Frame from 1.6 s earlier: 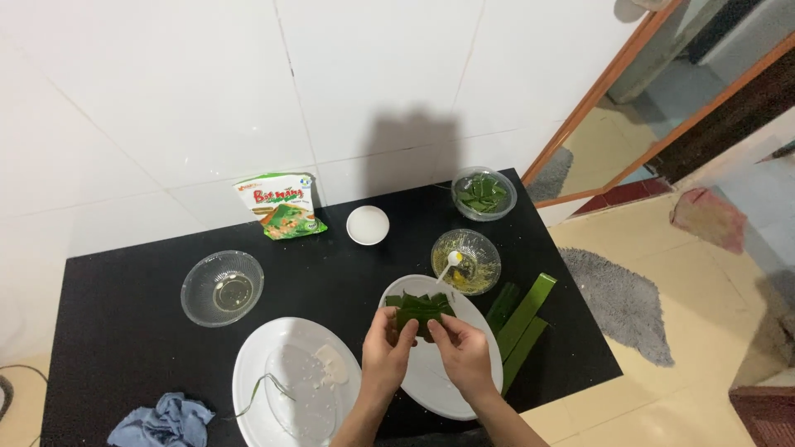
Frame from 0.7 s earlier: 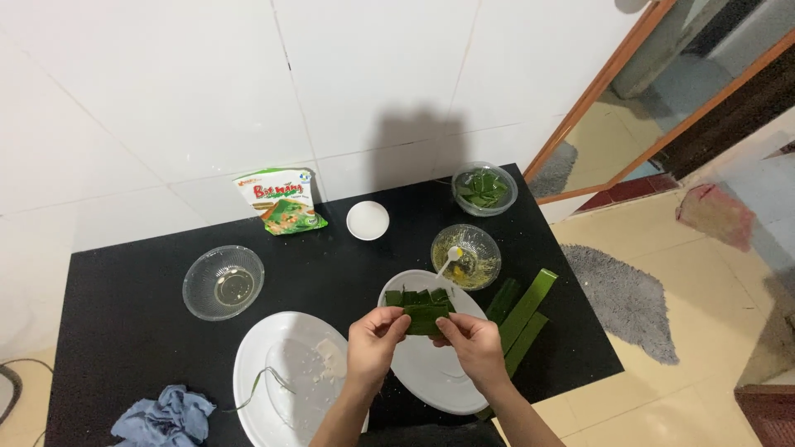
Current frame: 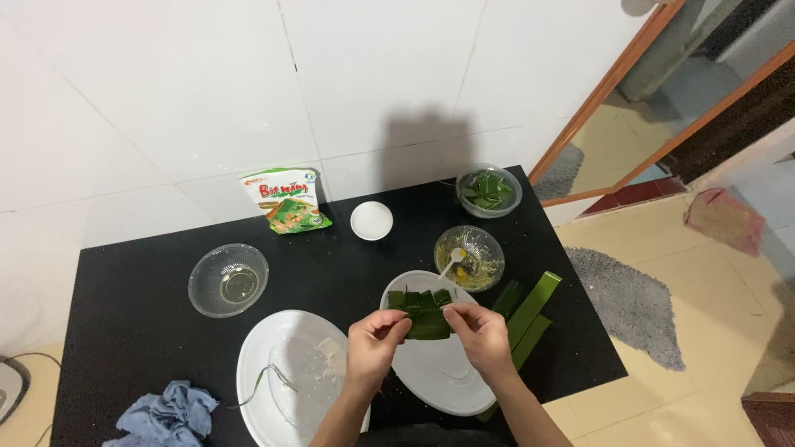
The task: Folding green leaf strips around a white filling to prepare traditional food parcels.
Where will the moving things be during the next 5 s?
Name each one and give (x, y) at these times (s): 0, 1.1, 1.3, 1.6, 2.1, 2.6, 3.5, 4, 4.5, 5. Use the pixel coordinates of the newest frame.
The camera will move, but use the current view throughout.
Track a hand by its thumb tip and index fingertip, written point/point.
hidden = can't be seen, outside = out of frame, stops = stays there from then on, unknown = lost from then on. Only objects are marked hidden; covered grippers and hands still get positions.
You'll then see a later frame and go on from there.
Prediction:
folded green leaf parcel: (426, 324) (418, 338) (418, 338) (410, 332) (402, 322) (402, 320) (410, 329) (415, 337) (424, 342) (413, 332)
left hand: (408, 321)/(410, 320) (399, 338)/(399, 333) (396, 338)/(396, 333) (390, 336)/(389, 331) (382, 328)/(382, 325) (384, 328)/(386, 340) (391, 334)/(390, 348) (395, 339)/(399, 341) (405, 339)/(404, 342) (391, 336)/(391, 340)
right hand: (447, 311)/(443, 312) (445, 332)/(442, 350) (465, 322)/(450, 323) (462, 332)/(459, 314) (450, 339)/(450, 332) (452, 340)/(446, 330) (438, 354)/(428, 342) (429, 361)/(452, 357) (432, 360)/(436, 359) (438, 371)/(424, 367)

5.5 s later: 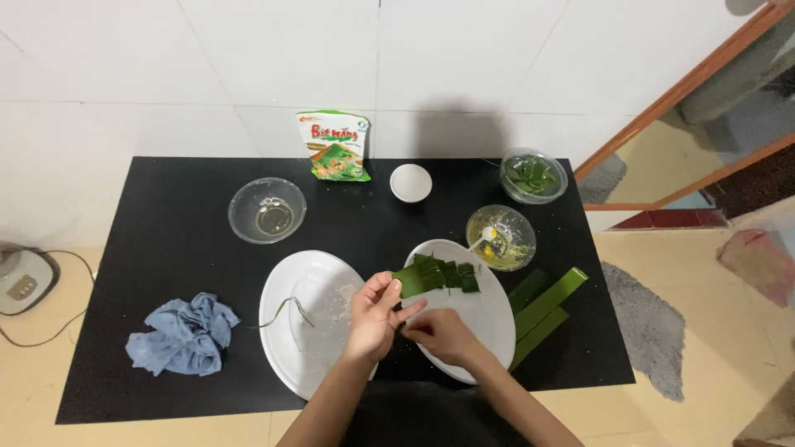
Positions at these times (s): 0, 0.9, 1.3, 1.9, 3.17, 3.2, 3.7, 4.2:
folded green leaf parcel: (417, 278) (315, 283) (347, 279) (433, 270) (472, 269) (472, 270) (456, 283) (456, 273)
left hand: (397, 283)/(396, 286) (300, 297)/(299, 301) (330, 287)/(329, 289) (413, 267)/(411, 264) (285, 309)/(293, 299) (286, 308)/(291, 298) (329, 249)/(328, 249) (436, 253)/(437, 254)
right hand: (408, 332)/(408, 338) (365, 296)/(346, 288) (388, 285)/(374, 265) (441, 273)/(439, 271) (475, 268)/(473, 266) (473, 268)/(472, 265) (440, 292)/(452, 282) (440, 270)/(448, 264)

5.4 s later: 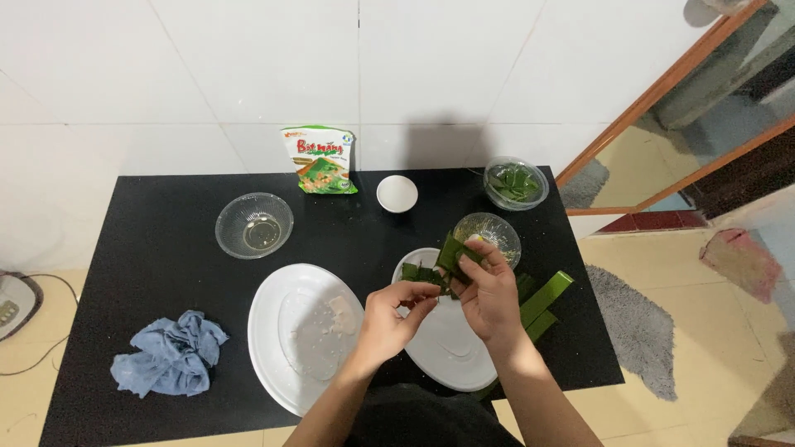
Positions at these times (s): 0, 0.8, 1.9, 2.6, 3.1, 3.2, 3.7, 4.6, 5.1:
folded green leaf parcel: (460, 258) (443, 277) (443, 272) (437, 277) (432, 286) (432, 286) (422, 285) (420, 300) hidden
thin green leaf tie: (441, 291) (419, 279) (429, 279) (419, 270) (410, 271) (408, 269) (404, 273) hidden hidden
left hand: (433, 297)/(439, 287) (417, 280)/(418, 278) (427, 282)/(431, 282) (419, 274)/(408, 276) (410, 276)/(391, 281) (406, 273)/(389, 279) (401, 275)/(382, 273) (411, 280)/(420, 282) (429, 289)/(441, 283)
right hand: (464, 257)/(467, 245) (450, 269)/(447, 262) (455, 266)/(455, 263) (448, 270)/(447, 268) (436, 277)/(435, 275) (435, 278)/(434, 277) (431, 283)/(431, 277) (415, 284)/(416, 274) (424, 294)/(415, 290)

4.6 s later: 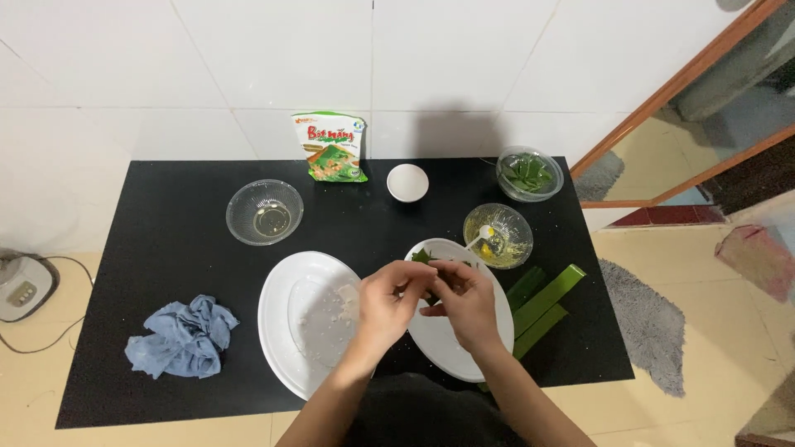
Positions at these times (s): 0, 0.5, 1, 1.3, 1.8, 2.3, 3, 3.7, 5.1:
folded green leaf parcel: (431, 291) hidden hidden hidden hidden hidden (449, 289) (443, 298) (447, 298)
thin green leaf tie: hidden hidden hidden hidden hidden (458, 315) (458, 272) (445, 281) (451, 278)
left hand: (423, 271)/(432, 273) (441, 280)/(455, 274) (448, 302)/(469, 295) (447, 299)/(478, 308) (454, 292)/(472, 297) (449, 297)/(460, 302) (444, 270)/(452, 269) (437, 275)/(446, 272) (443, 284)/(442, 280)
right hand: (426, 275)/(427, 265) (435, 284)/(426, 281) (434, 293)/(432, 274) (433, 296)/(434, 274) (425, 299)/(431, 278) (460, 278)/(446, 282) (467, 274)/(452, 273) (448, 283)/(442, 280) (451, 282)/(449, 289)

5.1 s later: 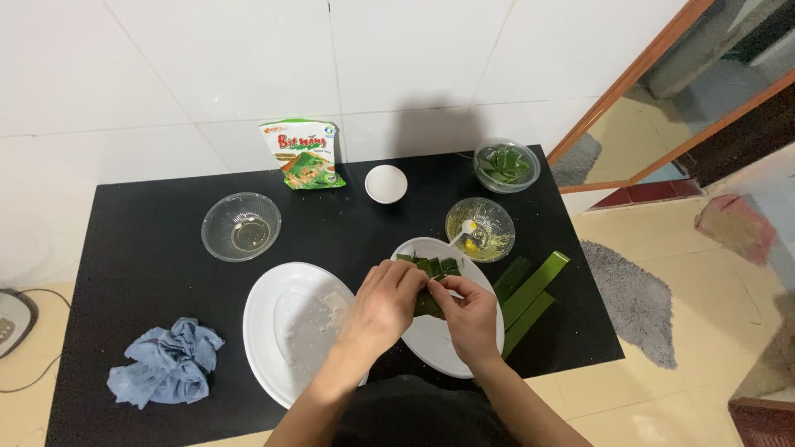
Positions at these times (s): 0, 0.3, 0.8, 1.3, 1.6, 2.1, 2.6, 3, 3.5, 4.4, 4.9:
folded green leaf parcel: (427, 302) (427, 302) (420, 301) (421, 297) (420, 290) (435, 263) (436, 222) (413, 199) (400, 174) (413, 175) (422, 174)
thin green leaf tie: (430, 281) (431, 281) (432, 287) (433, 283) (432, 279) (441, 255) (449, 226) (425, 201) (416, 171) (417, 163) (420, 164)
left hand: (422, 288)/(420, 284) (419, 276)/(428, 278) (422, 304)/(433, 293) (427, 286)/(427, 287) (414, 276)/(414, 276) (418, 262)/(424, 266) (441, 229)/(440, 229) (400, 197)/(399, 196) (380, 162)/(378, 170) (395, 164)/(395, 169) (419, 151)/(419, 154)
right hand: (430, 285)/(429, 292) (431, 280)/(432, 285) (435, 280)/(433, 286) (436, 281)/(431, 282) (450, 275)/(443, 276) (470, 255)/(462, 253) (465, 233)/(458, 235) (443, 204)/(440, 208) (435, 174)/(427, 181) (441, 152)/(436, 165) (430, 161)/(431, 161)

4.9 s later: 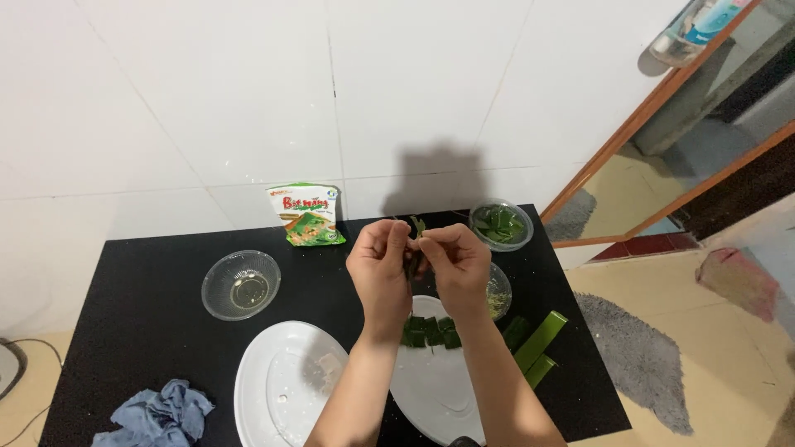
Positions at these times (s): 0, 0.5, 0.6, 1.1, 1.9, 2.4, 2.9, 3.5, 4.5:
folded green leaf parcel: (415, 251) (404, 244) (406, 245) (419, 258) (418, 260) (405, 263) (402, 245) (424, 232) (435, 249)
thin green leaf tie: (414, 241) (415, 224) (419, 224) (420, 232) (420, 237) (407, 240) (403, 234) (424, 239) (432, 252)
left hand: (412, 230)/(412, 232) (408, 235)/(408, 236) (413, 233)/(413, 235) (421, 240)/(422, 240) (412, 245)/(415, 242) (394, 240)/(397, 239) (395, 231)/(394, 230) (422, 248)/(417, 229) (428, 261)/(407, 275)
right hand: (423, 238)/(423, 238) (417, 235)/(415, 234) (419, 234)/(417, 233) (427, 240)/(425, 234) (437, 239)/(429, 228) (417, 246)/(413, 244) (410, 241)/(411, 237) (430, 235)/(427, 230) (439, 257)/(436, 257)

